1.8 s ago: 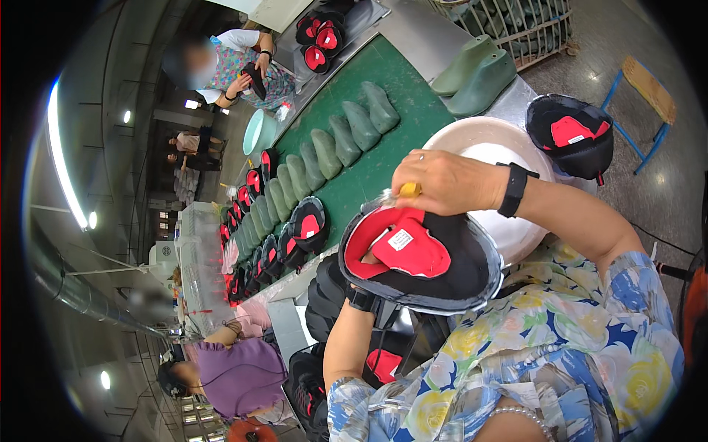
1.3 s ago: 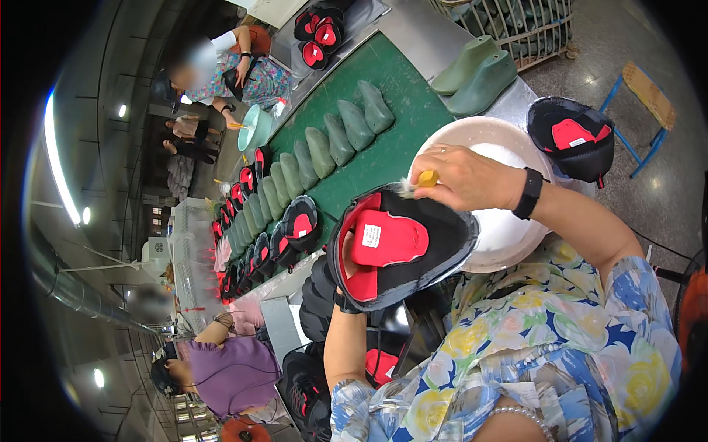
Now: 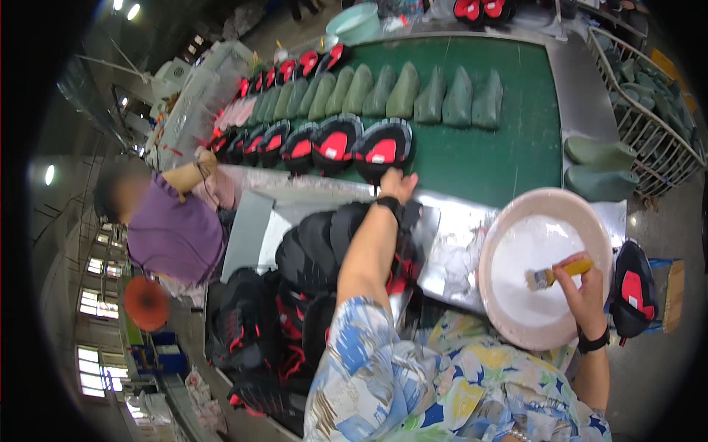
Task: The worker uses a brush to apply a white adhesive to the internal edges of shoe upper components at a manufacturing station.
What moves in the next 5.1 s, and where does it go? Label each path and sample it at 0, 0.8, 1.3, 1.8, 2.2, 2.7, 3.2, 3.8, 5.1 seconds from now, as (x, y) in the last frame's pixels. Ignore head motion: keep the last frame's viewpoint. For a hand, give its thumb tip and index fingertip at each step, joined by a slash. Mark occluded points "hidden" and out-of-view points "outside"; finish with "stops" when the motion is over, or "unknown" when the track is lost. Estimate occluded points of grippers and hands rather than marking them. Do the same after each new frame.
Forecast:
yellow-handled glue brush: (559, 272) (543, 264) (569, 246) (600, 236) (551, 257) (587, 266) (556, 241) (572, 247) (571, 281)
black shoe upper with red lining: (396, 238) (336, 261) (396, 239) (471, 232) (473, 200) (458, 259) (470, 269) (465, 244) (416, 159)
black shoe upper with red lining: hidden hidden hidden (380, 282) (380, 282) (380, 282) (380, 282) (380, 282) (395, 256)
left hand: (414, 175)/(409, 172) (318, 219)/(326, 200) (344, 208)/(349, 188) (415, 225)/(424, 207) (442, 218)/(450, 201) (432, 218)/(438, 200) (443, 229)/(447, 210) (417, 213)/(418, 194) (399, 220)/(394, 194)
right hand: (565, 273)/(569, 270) (531, 272)/(540, 266) (562, 254)/(571, 246) (587, 240)/(600, 238) (553, 249)/(559, 251) (579, 276)/(588, 263) (543, 251)/(555, 239) (561, 249)/(571, 240) (571, 278)/(577, 274)

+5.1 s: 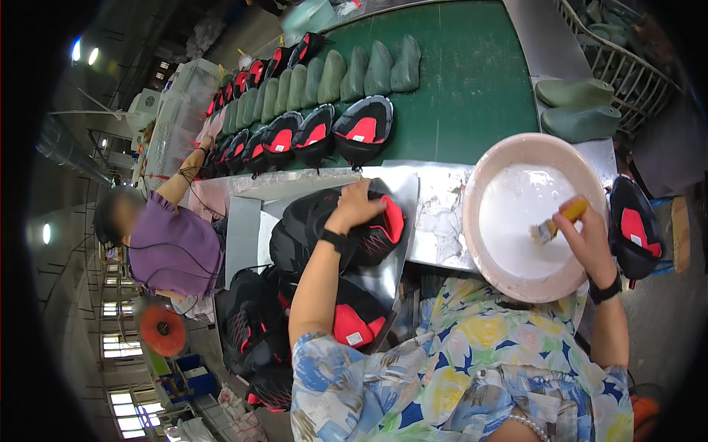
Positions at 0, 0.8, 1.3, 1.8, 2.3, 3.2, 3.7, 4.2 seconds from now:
yellow-handled glue brush: (559, 221) (558, 179) (568, 167) (531, 208) (506, 231) (520, 159) (509, 200) (528, 196)
black shoe upper with red lining: (371, 227) (435, 218) (531, 201) hidden hidden hidden hidden (495, 223)
left hand: (378, 196)/(369, 173) (353, 150)/(359, 143) (440, 158)/(446, 153) unknown
right hand: (558, 218)/(564, 213) (551, 186)/(559, 177) (558, 165)/(569, 163) (531, 201)/(535, 199) (502, 243)/(510, 231) (517, 179)/(523, 171) (500, 211)/(513, 198) (520, 202)/(531, 196)

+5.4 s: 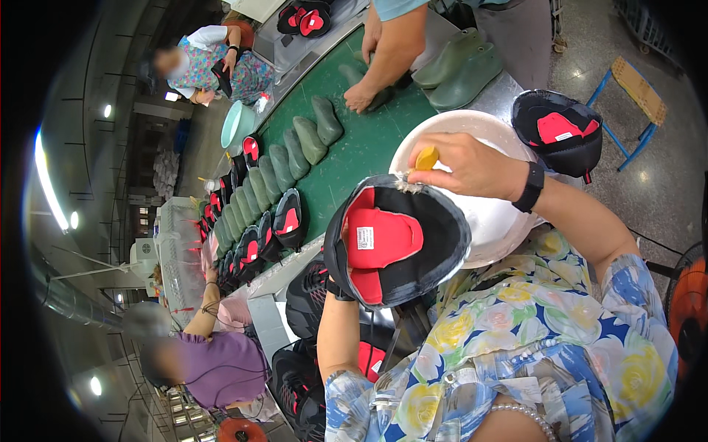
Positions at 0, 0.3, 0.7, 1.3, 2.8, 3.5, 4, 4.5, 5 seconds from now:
yellow-handled glue brush: (420, 167) (439, 174) (427, 185) (468, 176) (465, 168) (444, 152) (442, 164) (399, 199) (441, 162)
black shoe upper with red lining: (396, 241) (374, 222) (339, 207) (315, 192) (298, 201) stops
black shoe upper with red lining: (310, 293) (310, 293) (310, 293) (310, 293) (339, 238) (369, 186) (379, 210) (417, 245) (395, 231)
left hand: (341, 232)/(341, 219) (344, 236)/(338, 223) (325, 224)/(315, 215) (323, 208)/(330, 211) (311, 235)/(304, 217) (339, 201)/(328, 184) (355, 205)/(346, 193) (406, 231)/(404, 212) (369, 218)/(367, 200)
right hand: (424, 179)/(436, 165) (427, 183)/(446, 176) (415, 187)/(428, 190) (462, 169)/(470, 169) (464, 185)/(465, 174) (434, 148)/(450, 156) (435, 174)/(441, 166) (400, 221)/(398, 207) (434, 174)/(443, 164)

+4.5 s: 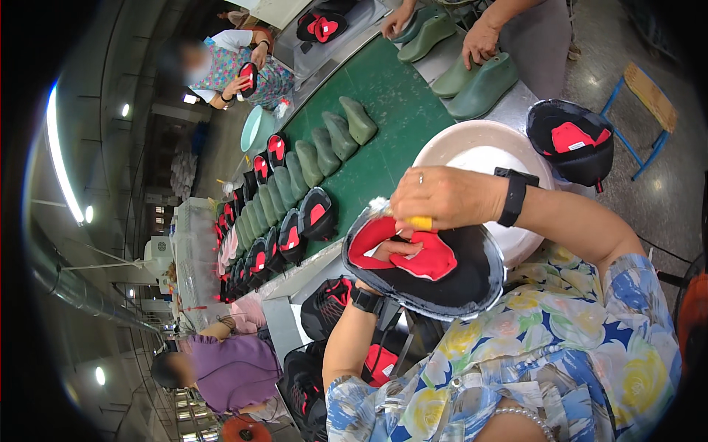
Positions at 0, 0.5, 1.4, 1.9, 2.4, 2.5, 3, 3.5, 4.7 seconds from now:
yellow-handled glue brush: (405, 218) (447, 179) (458, 167) (465, 150) (453, 185) (473, 182) (495, 183) (498, 189) (477, 195)
black shoe upper with red lining: (424, 260) (402, 246) (392, 246) (395, 219) (345, 208) (352, 208) (335, 199) stops
black shoe upper with red lining: (329, 308) (329, 308) (329, 308) (329, 308) (329, 308) (329, 308) (329, 308) (329, 308) (293, 294)
left hand: (414, 245)/(412, 226) (378, 232)/(376, 215) (369, 234)/(368, 220) (360, 216)/(350, 194) (338, 227)/(327, 220) (340, 226)/(337, 220) (353, 223)/(353, 219) (358, 292)/(336, 286) (264, 314)/(260, 302)
right hand: (405, 238)/(404, 225) (441, 192)/(449, 181) (454, 186)/(456, 172) (452, 168)/(465, 160) (447, 184)/(452, 184) (466, 177)/(472, 179) (491, 176)/(497, 177) (492, 183)/(498, 183) (469, 209)/(472, 198)

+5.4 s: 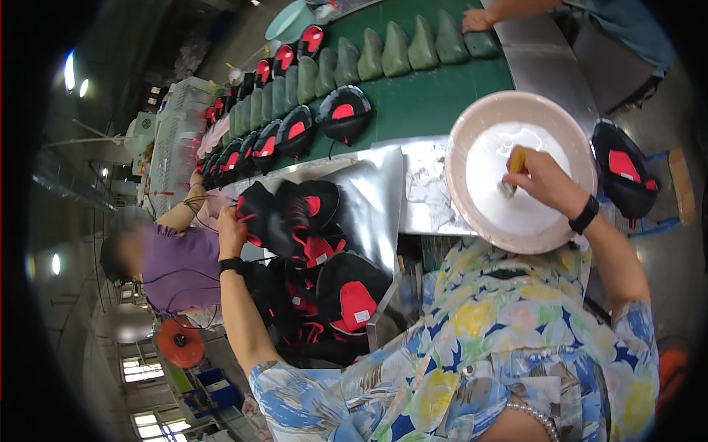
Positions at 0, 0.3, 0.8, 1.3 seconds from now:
black shoe upper with red lining: (265, 219) (238, 193) (199, 175) (177, 186)
black shoe upper with red lining: (297, 227) (303, 222) (270, 203) (347, 205)
left hand: (233, 223)/(236, 206) (227, 191)/(228, 179) (219, 190)/(204, 152) (176, 205)/(170, 191)
right hand: (506, 180)/(516, 172) (503, 174)/(512, 167) (508, 174)/(517, 170) (521, 170)/(530, 166)

